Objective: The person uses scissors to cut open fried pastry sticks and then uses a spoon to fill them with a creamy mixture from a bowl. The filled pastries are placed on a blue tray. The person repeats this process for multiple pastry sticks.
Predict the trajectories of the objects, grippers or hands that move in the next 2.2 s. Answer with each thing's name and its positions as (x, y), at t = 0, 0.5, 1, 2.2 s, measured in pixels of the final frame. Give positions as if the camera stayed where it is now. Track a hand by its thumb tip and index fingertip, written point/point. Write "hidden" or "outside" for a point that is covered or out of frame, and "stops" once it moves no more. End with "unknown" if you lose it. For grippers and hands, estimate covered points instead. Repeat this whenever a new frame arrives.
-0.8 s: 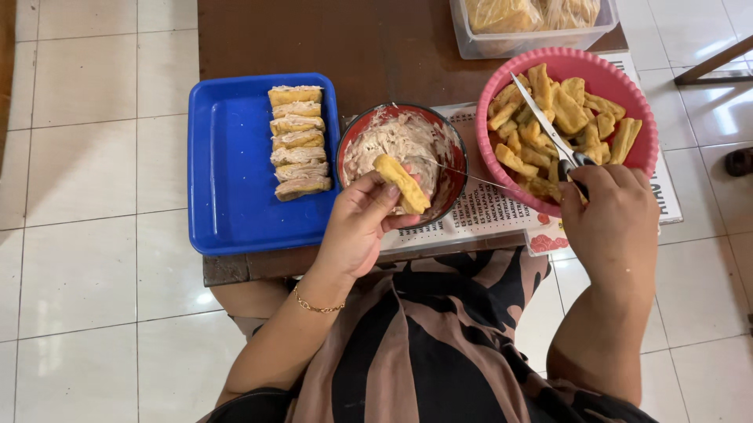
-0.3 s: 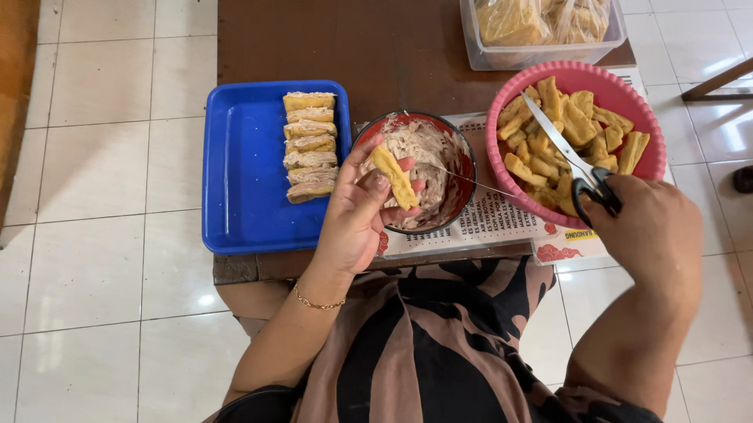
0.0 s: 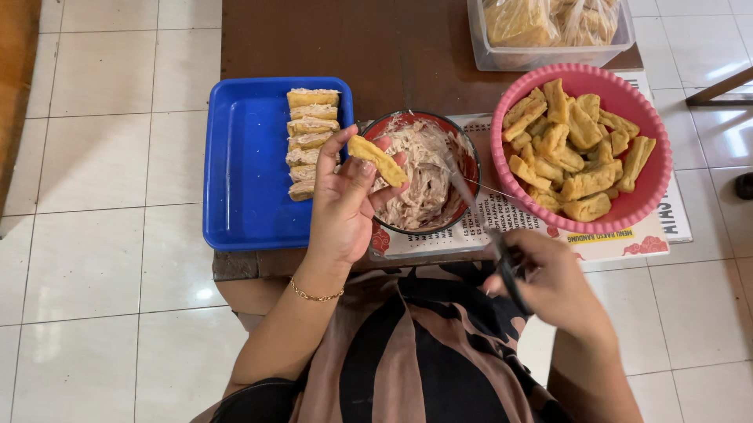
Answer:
black-handled scissors: (488, 235) (452, 258) (448, 256) (442, 254)
fried pastry stick: (378, 160) (359, 157) (363, 159) (389, 176)
left hand: (369, 166)/(351, 131) (353, 164)/(337, 124) (361, 167)/(346, 132) (382, 179)/(379, 144)
right hand: (481, 289)/(494, 256) (455, 296)/(456, 290) (444, 287)/(453, 292) (436, 290)/(451, 291)

